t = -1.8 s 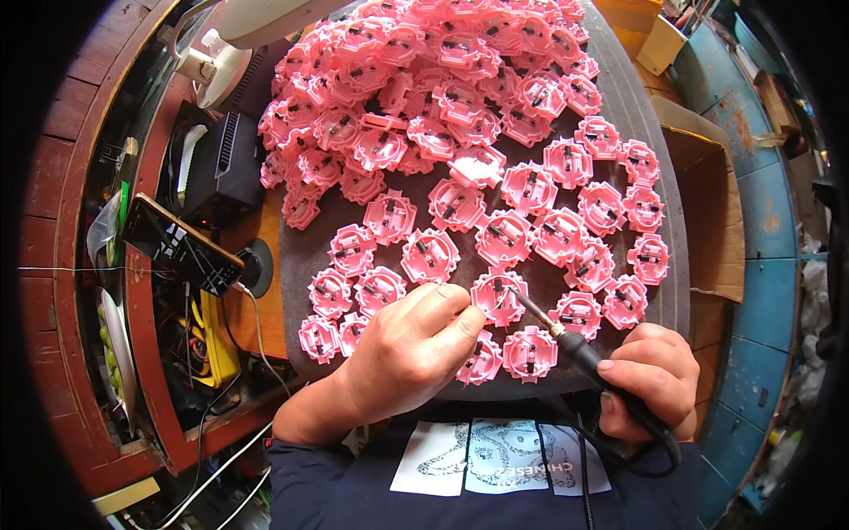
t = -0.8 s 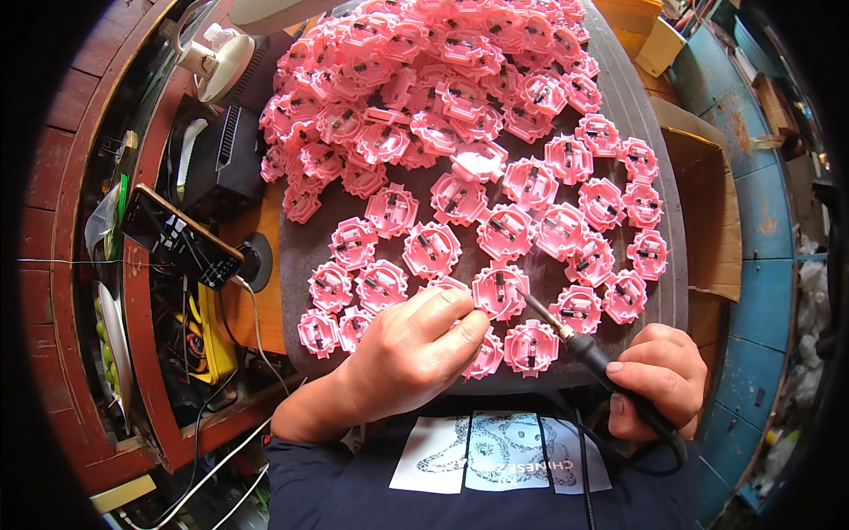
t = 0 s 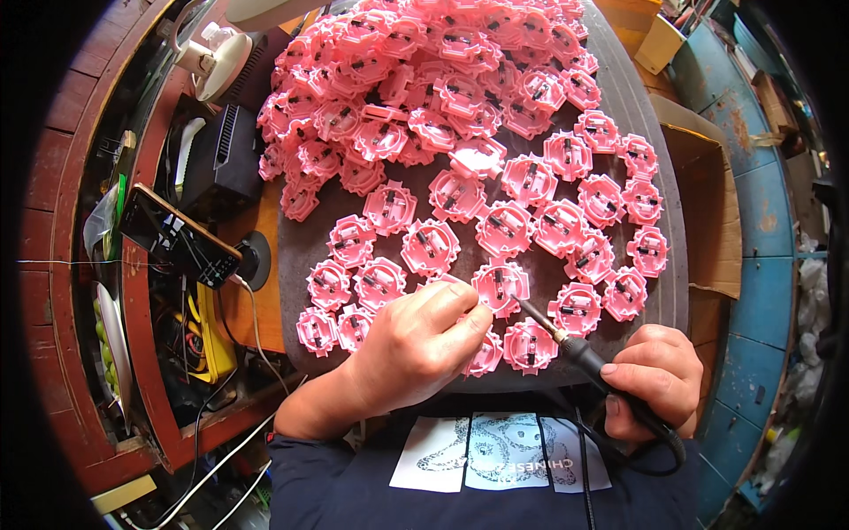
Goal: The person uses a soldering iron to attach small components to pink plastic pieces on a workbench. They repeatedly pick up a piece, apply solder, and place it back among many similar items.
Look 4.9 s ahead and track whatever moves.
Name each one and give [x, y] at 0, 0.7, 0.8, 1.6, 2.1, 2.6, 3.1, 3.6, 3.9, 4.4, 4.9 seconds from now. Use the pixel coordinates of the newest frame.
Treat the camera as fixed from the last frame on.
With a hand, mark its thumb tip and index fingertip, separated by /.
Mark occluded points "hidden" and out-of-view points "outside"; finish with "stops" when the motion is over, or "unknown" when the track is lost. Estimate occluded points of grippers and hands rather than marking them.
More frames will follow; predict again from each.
black soldering iron: [588, 360] [576, 359] [575, 358] [574, 359] [587, 321] [534, 304] [524, 304] [530, 303] [518, 304] [511, 309] [511, 308]
thin solder wire: [491, 301] [481, 301] [481, 300] [482, 295] [450, 283] [414, 268] [432, 267] [428, 267] stops
left hand: [471, 332]/[483, 313] [465, 329]/[476, 316] [464, 328]/[476, 314] [464, 324]/[475, 308] [348, 294]/[344, 285] [389, 298]/[393, 279] [401, 299]/[406, 283] [397, 298]/[404, 280] [393, 299]/[396, 284] [395, 301]/[398, 283] [395, 295]/[401, 278]
right hand: [604, 394]/[604, 371] [594, 393]/[595, 369] [593, 392]/[594, 368] [593, 393]/[592, 369] [606, 373]/[615, 331] [555, 346]/[560, 307] [549, 344]/[545, 310] [553, 343]/[552, 306] [543, 343]/[539, 309] [537, 343]/[530, 311] [536, 345]/[529, 313]

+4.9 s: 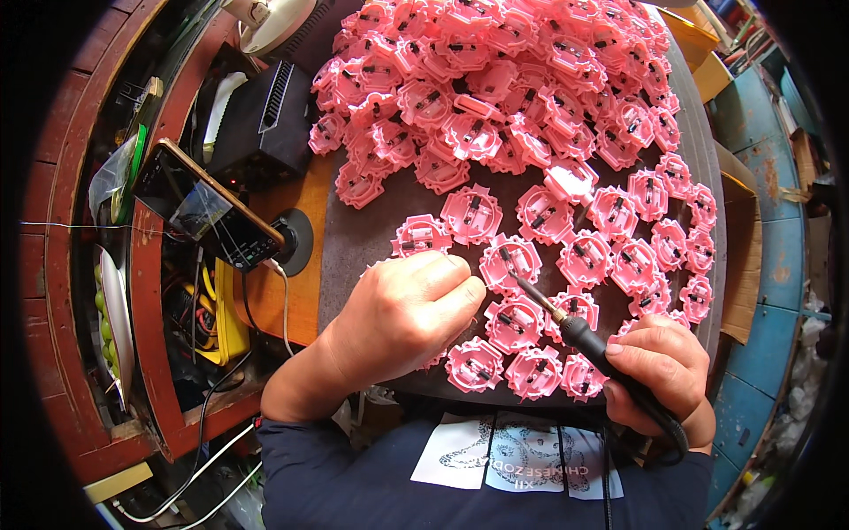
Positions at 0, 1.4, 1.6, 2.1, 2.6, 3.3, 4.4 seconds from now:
black soldering iron: [586, 342] [592, 324] [592, 325] [606, 318] [571, 283] [560, 278] [550, 286]
thin solder wire: [495, 282] [502, 264] [504, 264] [456, 233] [471, 232] [473, 221] [461, 231]
left hand: [458, 306]/[471, 292] [467, 293]/[478, 276] [468, 292]/[479, 274] [433, 254]/[440, 234] [445, 263]/[450, 245] [446, 249]/[454, 231] [436, 258]/[437, 246]
right hand: [599, 378]/[608, 352] [604, 365]/[617, 333] [603, 367]/[616, 335] [610, 369]/[632, 332] [582, 344]/[596, 292] [573, 337]/[585, 288] [561, 344]/[572, 295]

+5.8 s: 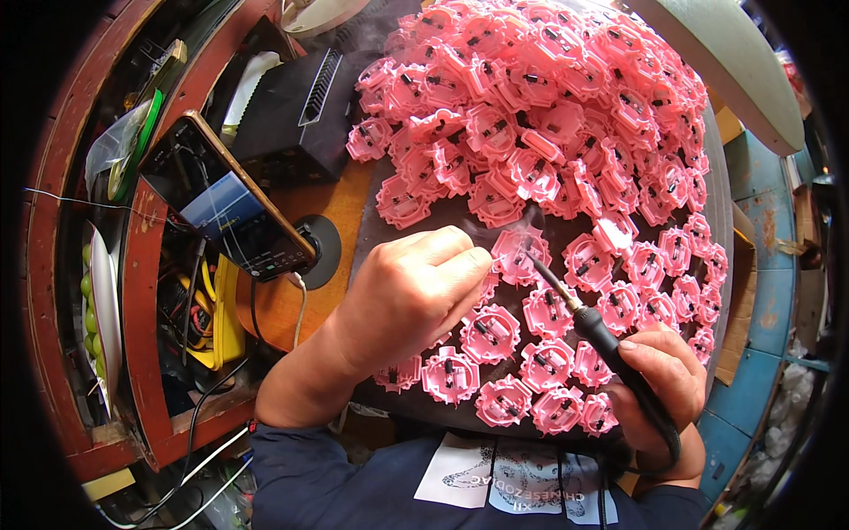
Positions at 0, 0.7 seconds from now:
thin solder wire: [503, 256] [516, 276]
left hand: [475, 281]/[481, 267] [483, 296]/[494, 285]

